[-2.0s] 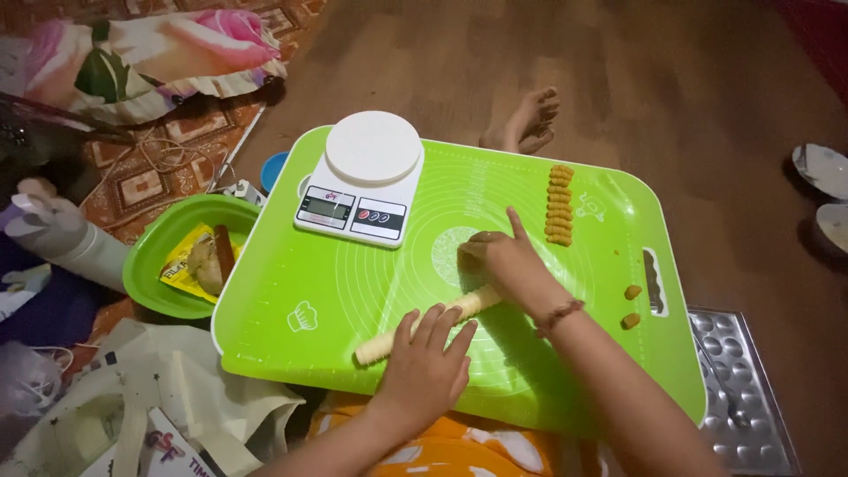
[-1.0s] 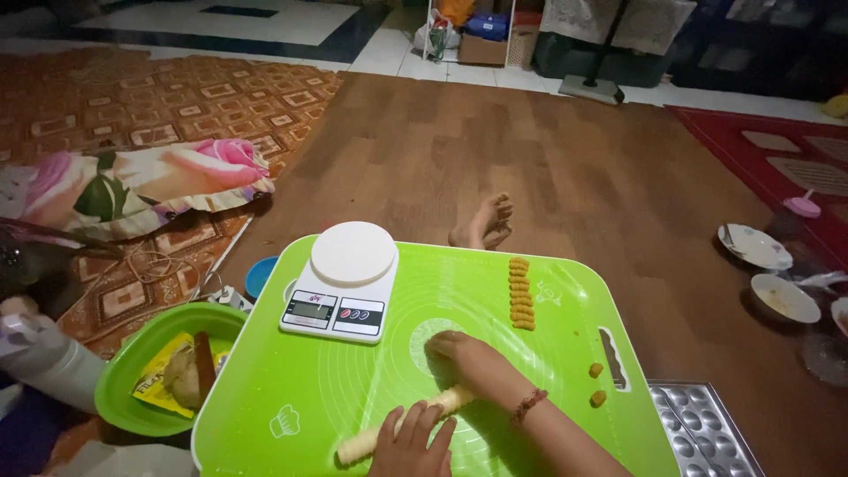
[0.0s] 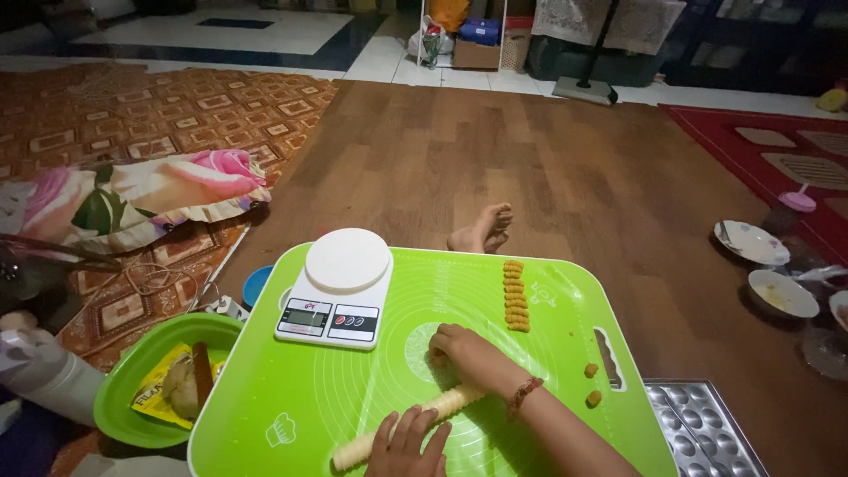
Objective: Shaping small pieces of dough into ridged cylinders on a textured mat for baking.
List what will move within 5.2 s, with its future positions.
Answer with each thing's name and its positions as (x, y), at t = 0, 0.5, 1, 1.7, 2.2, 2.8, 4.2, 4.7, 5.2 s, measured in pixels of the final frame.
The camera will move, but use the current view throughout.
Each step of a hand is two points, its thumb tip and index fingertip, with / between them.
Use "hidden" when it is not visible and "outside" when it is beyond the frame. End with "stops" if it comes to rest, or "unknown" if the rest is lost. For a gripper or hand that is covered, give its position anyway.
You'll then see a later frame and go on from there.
cream ridged rolling pin: (408, 428) (410, 427) (411, 425) (428, 387) stops
small orange dough piece: hidden hidden hidden (461, 321) (461, 318) (422, 326) hidden hidden hidden
left hand: (440, 458)/(444, 424) (439, 456)/(445, 424) (440, 456)/(447, 424) (432, 327)/(428, 306) (459, 324)/(456, 312) (420, 325)/(423, 314) (477, 360)/(474, 357) (462, 288)/(448, 265) (448, 298)/(434, 268)
right hand: (451, 372)/(437, 356) (446, 371)/(437, 359) (441, 370)/(438, 362) (466, 309)/(462, 305) (455, 336)/(462, 311) (471, 345)/(463, 330) (481, 313)/(471, 316) (505, 322)/(487, 269) (516, 326)/(492, 268)

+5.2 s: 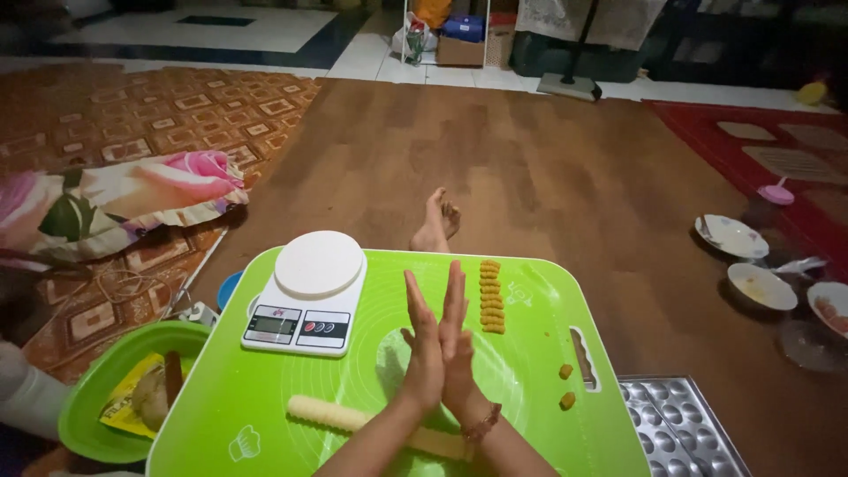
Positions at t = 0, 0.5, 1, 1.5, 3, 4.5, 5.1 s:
cream ridged rolling pin: (379, 428) (379, 428) (379, 428) (379, 428) (326, 438) (301, 375) (331, 383)
left hand: (408, 309)/(399, 277) (408, 293)/(403, 259) (406, 290)/(392, 268) (401, 372)/(409, 345) (372, 442)/(369, 412) (316, 383)/(316, 356) (377, 365)/(380, 343)
right hand: (475, 336)/(454, 276) (476, 336)/(441, 286) (470, 309)/(444, 280) (403, 347)/(391, 328) (372, 364)/(386, 306) (379, 324)/(403, 284) (454, 357)/(432, 329)

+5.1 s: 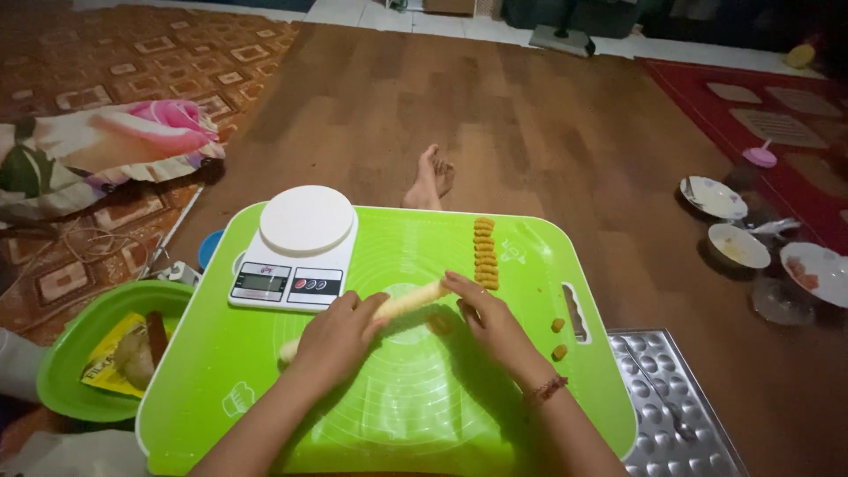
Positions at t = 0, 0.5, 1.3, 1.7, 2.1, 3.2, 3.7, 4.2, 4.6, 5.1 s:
cream ridged rolling pin: (371, 317) (381, 307) (424, 300) (422, 325) (417, 362) (416, 365) stops
left hand: (385, 317)/(386, 297) (395, 311)/(396, 290) (427, 308)/(441, 285) (422, 351)/(432, 312) (399, 380)/(410, 352) (404, 358)/(408, 339) (406, 363)/(409, 349) stops
right hand: (462, 309)/(441, 282) (453, 278)/(435, 289) (505, 333)/(483, 311) (500, 378)/(482, 363) (508, 384)/(499, 362) (423, 397)/(419, 390) (422, 354)/(422, 319) (453, 344)/(450, 325) (543, 299)/(533, 287) (546, 291)/(531, 290)

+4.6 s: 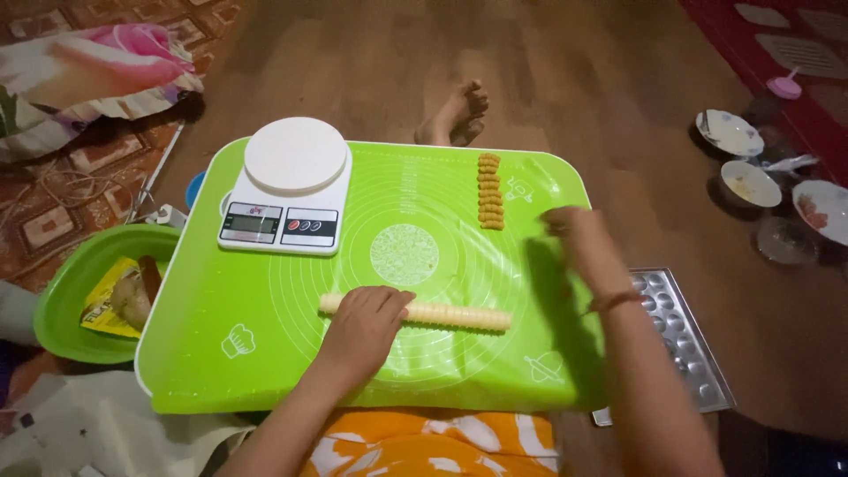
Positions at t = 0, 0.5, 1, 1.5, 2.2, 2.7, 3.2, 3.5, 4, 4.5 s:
cream ridged rolling pin: (415, 313) (418, 312) (411, 313) (311, 304) (303, 283) stops
left hand: (407, 312)/(409, 298) (411, 311)/(412, 298) (405, 313)/(405, 298) (335, 300)/(314, 260) (420, 318)/(412, 253) (388, 282)/(379, 230) (477, 250)/(473, 192) (504, 256)/(489, 203) (466, 207)/(449, 166) (513, 261)/(509, 207)
right hand: (555, 237)/(544, 225) (556, 230)/(540, 228) (566, 274)/(574, 253) (458, 324)/(455, 303) (477, 354)/(456, 245) (454, 391)/(444, 264) (606, 347)/(626, 288) (632, 352)/(643, 297) (623, 341)/(615, 288) (591, 323)/(608, 293)

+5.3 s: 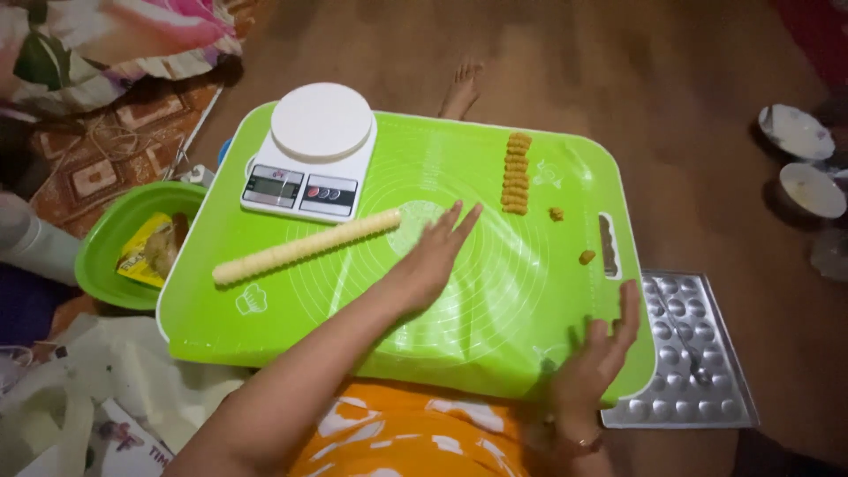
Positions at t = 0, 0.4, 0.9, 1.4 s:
left hand: (445, 256)/(475, 203) (416, 236)/(423, 187) (449, 225)/(406, 177) (498, 240)/(490, 191)
right hand: (599, 322)/(626, 281) (458, 334)/(451, 242) (473, 281)/(493, 199) (553, 312)/(594, 263)

